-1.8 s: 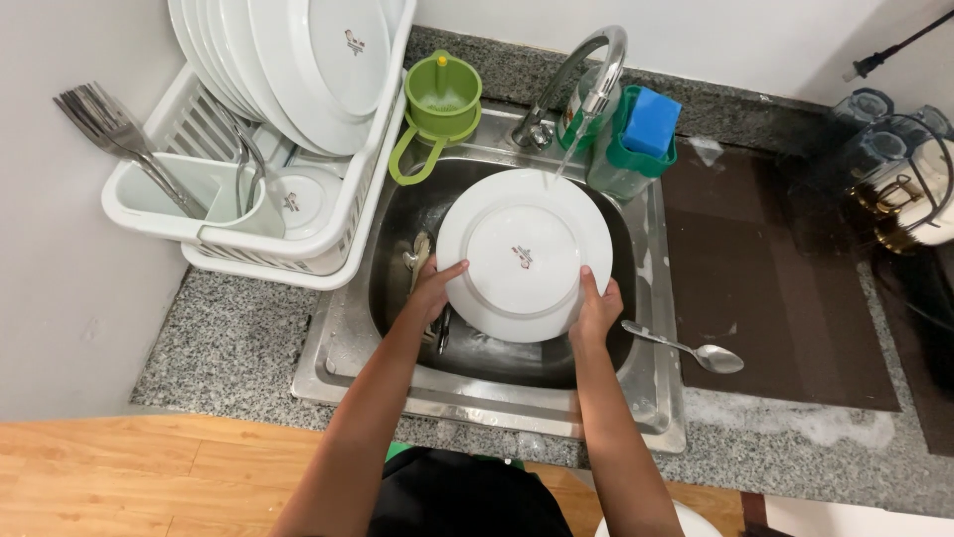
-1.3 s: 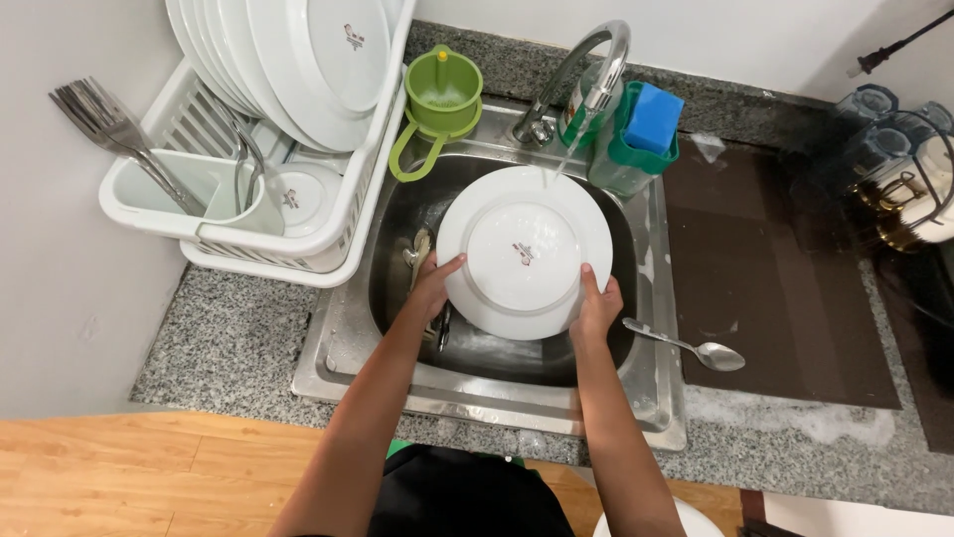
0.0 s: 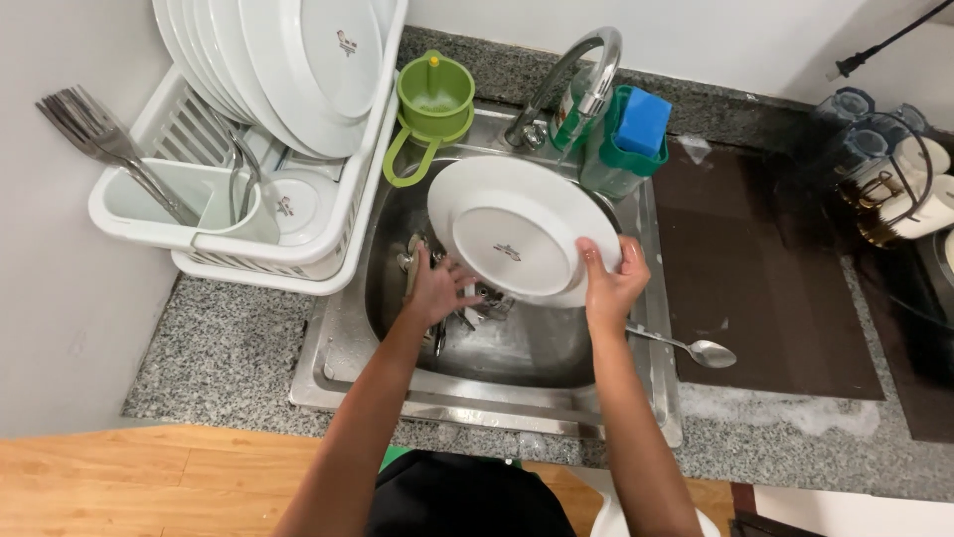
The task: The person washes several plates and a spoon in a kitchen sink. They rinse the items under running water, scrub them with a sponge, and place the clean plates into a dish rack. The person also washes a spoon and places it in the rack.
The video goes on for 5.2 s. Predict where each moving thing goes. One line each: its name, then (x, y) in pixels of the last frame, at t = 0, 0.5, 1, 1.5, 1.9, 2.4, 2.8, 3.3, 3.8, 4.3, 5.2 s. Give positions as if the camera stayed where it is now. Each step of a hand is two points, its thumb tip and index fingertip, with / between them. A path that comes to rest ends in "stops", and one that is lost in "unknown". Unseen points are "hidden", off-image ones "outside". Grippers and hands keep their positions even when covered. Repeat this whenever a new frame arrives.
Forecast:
white plate with olive patterned rim: (522, 233) (514, 266) (511, 250) (514, 256) (540, 255) (504, 264) (454, 271) (570, 190) outside outside outside
left hand: (417, 240)/(455, 252) (413, 229)/(457, 229) (437, 260)/(458, 243) (439, 246)/(459, 238) (438, 243)/(468, 251) (443, 241)/(462, 252) (409, 232)/(453, 230) (463, 312)/(448, 291) (437, 333)/(443, 293) (420, 332)/(433, 292) (426, 322)/(445, 288)
right hand: (581, 239)/(601, 244) (509, 313)/(518, 317) (554, 323)/(542, 281) (566, 268)/(561, 275) (579, 251)/(579, 268) (540, 282)/(546, 284) (497, 311)/(490, 284) (606, 227)/(615, 222) outside outside (302, 33)/outside

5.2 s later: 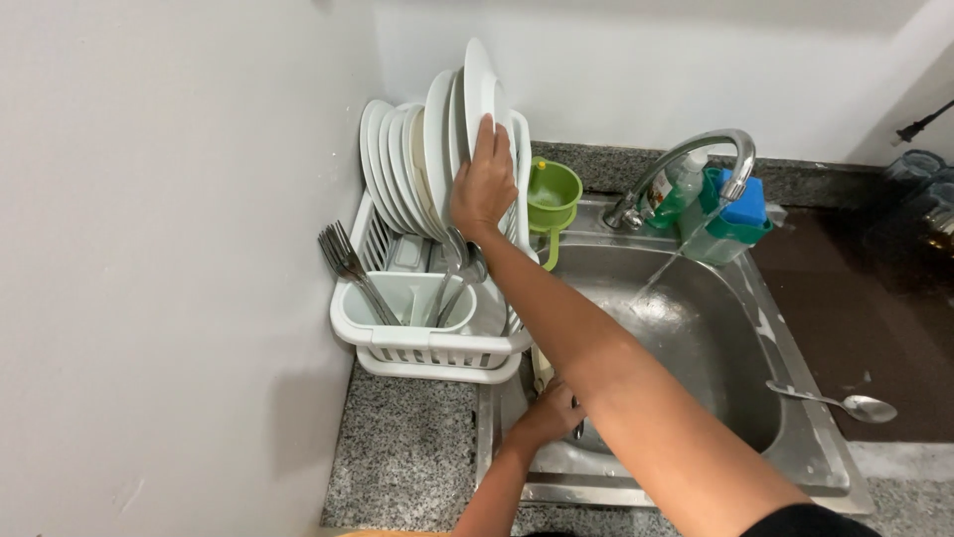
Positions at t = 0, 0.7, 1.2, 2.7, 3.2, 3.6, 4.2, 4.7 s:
white plate with olive patterned rim: (486, 131) (486, 144) (486, 160) (494, 162) stops
left hand: (595, 398)/(601, 364) (601, 401)/(593, 377) (596, 401)/(594, 376) (592, 402)/(595, 377) (593, 394)/(589, 373) (589, 384)/(580, 364) stops
right hand: (475, 162)/(490, 116) (462, 228)/(486, 163) (450, 158)/(450, 80) (667, 271)/(658, 244) (697, 326)/(686, 324) (648, 217)/(652, 218) (654, 225)/(666, 220) (738, 383)/(727, 374)

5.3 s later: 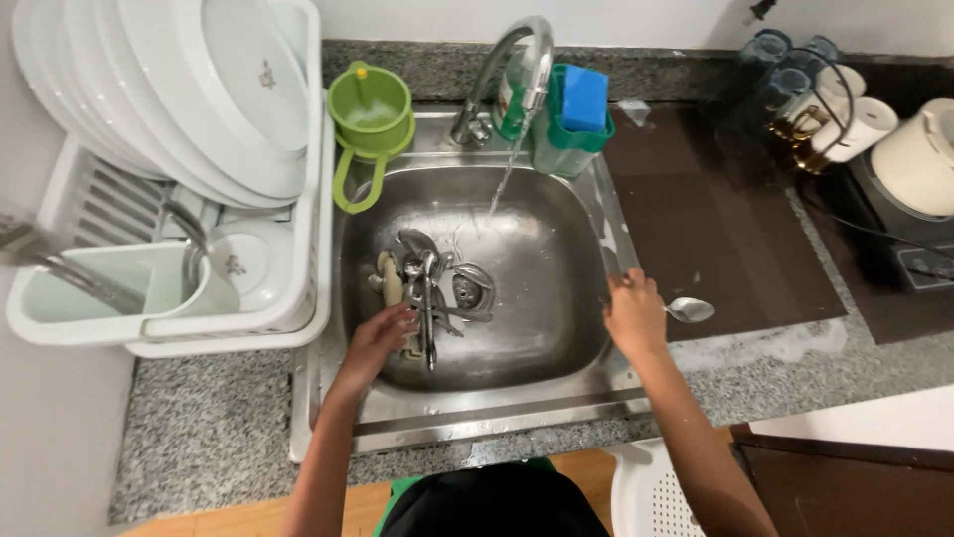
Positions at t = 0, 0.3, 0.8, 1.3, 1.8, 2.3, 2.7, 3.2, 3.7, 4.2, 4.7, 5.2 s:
metal tablespoon: (674, 309) (653, 291) (485, 199) (492, 195) (495, 200) (489, 200) (491, 191) (496, 218) (498, 215) (506, 163) (505, 178) (487, 194)
left hand: (405, 322)/(410, 302) (431, 304)/(437, 294) (489, 179)/(503, 177) (501, 172)/(512, 191) (488, 228)/(499, 245) (477, 238)/(483, 240) (489, 226)/(501, 251) (495, 248)/(502, 260) (497, 237)/(507, 248) (515, 187)/(521, 190) (513, 199)/(515, 205) (491, 208)/(494, 222)
right hand: (608, 306)/(612, 282) (595, 290)/(587, 279) (512, 261)/(497, 247) (491, 141)/(483, 138) (536, 123)/(521, 147) (497, 132)/(506, 160) (489, 163)/(500, 150) (492, 178)/(492, 184) (501, 164)/(494, 163) (505, 118)/(505, 121) (509, 133)/(513, 106) (486, 150)/(486, 146)

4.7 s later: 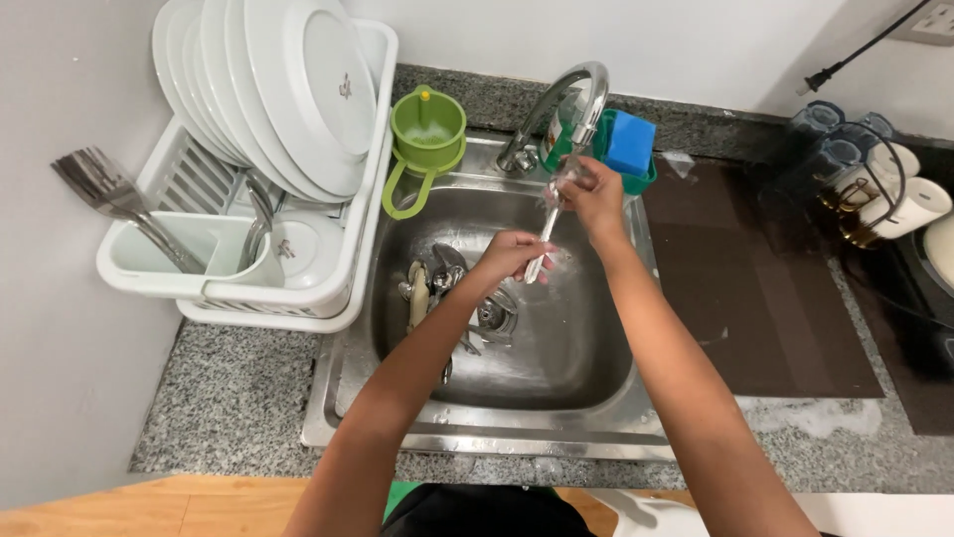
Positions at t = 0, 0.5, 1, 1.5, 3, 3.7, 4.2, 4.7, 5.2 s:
metal tablespoon: (549, 224) (530, 235) (527, 218) (609, 244) hidden (476, 325) (333, 165) (268, 223) (267, 227)
left hand: (552, 244)/(553, 250) (529, 250)/(531, 263) (519, 239)/(512, 237) (502, 292)/(495, 281) (469, 334)/(468, 332) (406, 314)/(445, 325) (431, 326)/(448, 329) (438, 324)/(437, 340) (434, 322)/(433, 335)
right hand: (557, 181)/(565, 155) (531, 193)/(533, 189) (540, 196)/(531, 183) (623, 237)/(606, 227) (605, 212)/(604, 203) (499, 341)/(476, 328) (325, 136)/(303, 116) (251, 215)/(217, 170) (375, 269)/(380, 231)

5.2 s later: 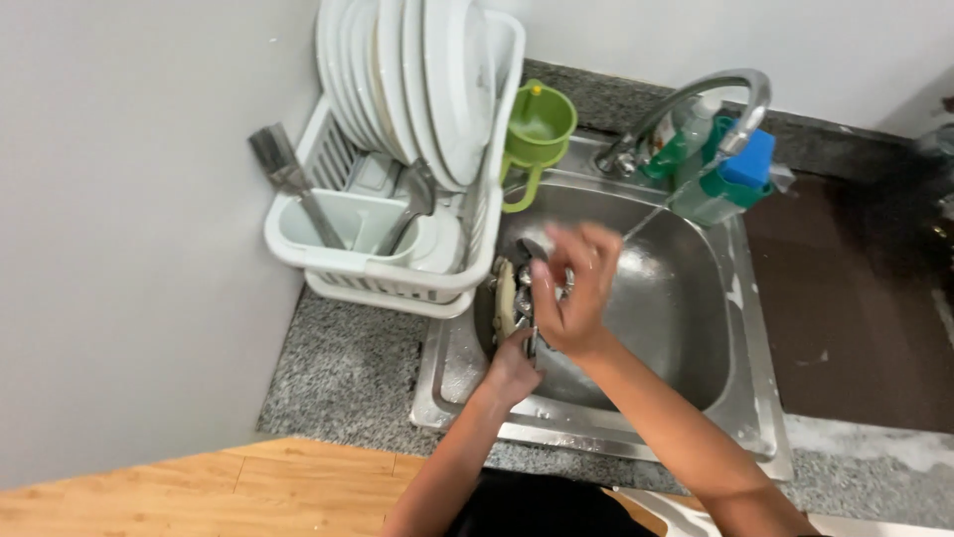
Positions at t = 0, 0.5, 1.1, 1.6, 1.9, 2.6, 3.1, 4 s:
blue sponge: (750, 158) (750, 158) (737, 153) (727, 140) (780, 133) (679, 198) (676, 220) (671, 219)
large metal serving spoon: (534, 306) (534, 306) (546, 285) (576, 269) (632, 244) (675, 263) (661, 305) (680, 278)
left hand: (541, 317)/(527, 329) (527, 329)/(535, 337) (546, 335)/(532, 323) (572, 298)/(553, 281) (618, 274)/(606, 264) (664, 295)/(650, 280) (658, 306)/(664, 306) (665, 308)/(651, 294)
right hand: (537, 263)/(551, 225) (770, 150)/(799, 125) (738, 171)/(732, 148) (730, 167)/(724, 146) (767, 155)/(783, 141) (678, 185)/(675, 191) (647, 256)/(640, 253) (685, 219)/(666, 205)

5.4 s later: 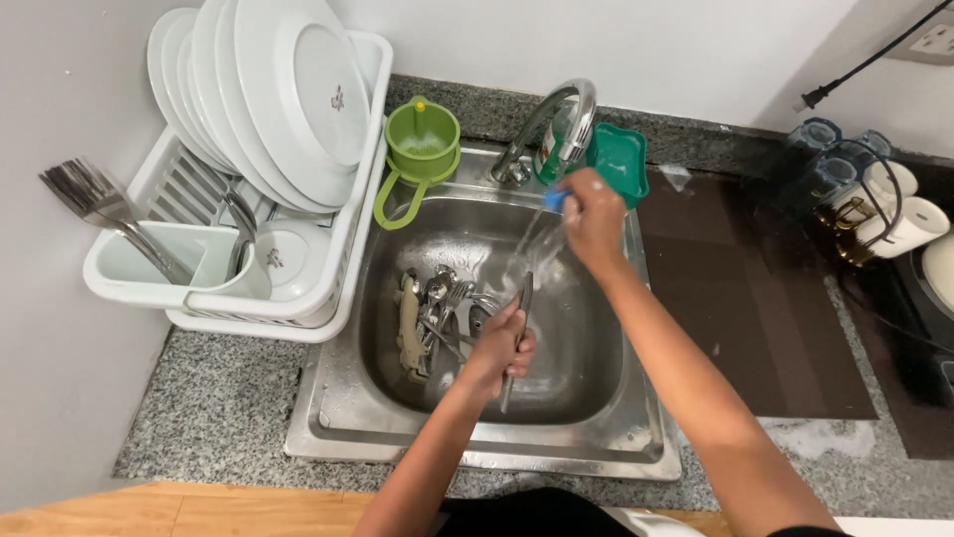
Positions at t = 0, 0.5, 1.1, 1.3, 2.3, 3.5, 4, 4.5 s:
blue sponge: (556, 200) (542, 261) (553, 219) (542, 218) (534, 335) (626, 157) stops
large metal serving spoon: (523, 306) (529, 304) (531, 278) (513, 265) (477, 225) (523, 292) (525, 270) (524, 275)
left hand: (519, 311)/(520, 299) (520, 329)/(520, 308) (520, 314)/(516, 307) (508, 289)/(507, 314) (467, 234)/(498, 254) (519, 291)/(537, 297) (520, 270)/(545, 272) (523, 272)/(546, 273)
right hand: (574, 196)/(558, 194) (541, 267)/(530, 266) (563, 185)/(558, 195) (573, 195)/(561, 188) (530, 303)/(534, 321) (519, 229)/(520, 234) (529, 174)/(536, 196) (517, 218)/(517, 229)

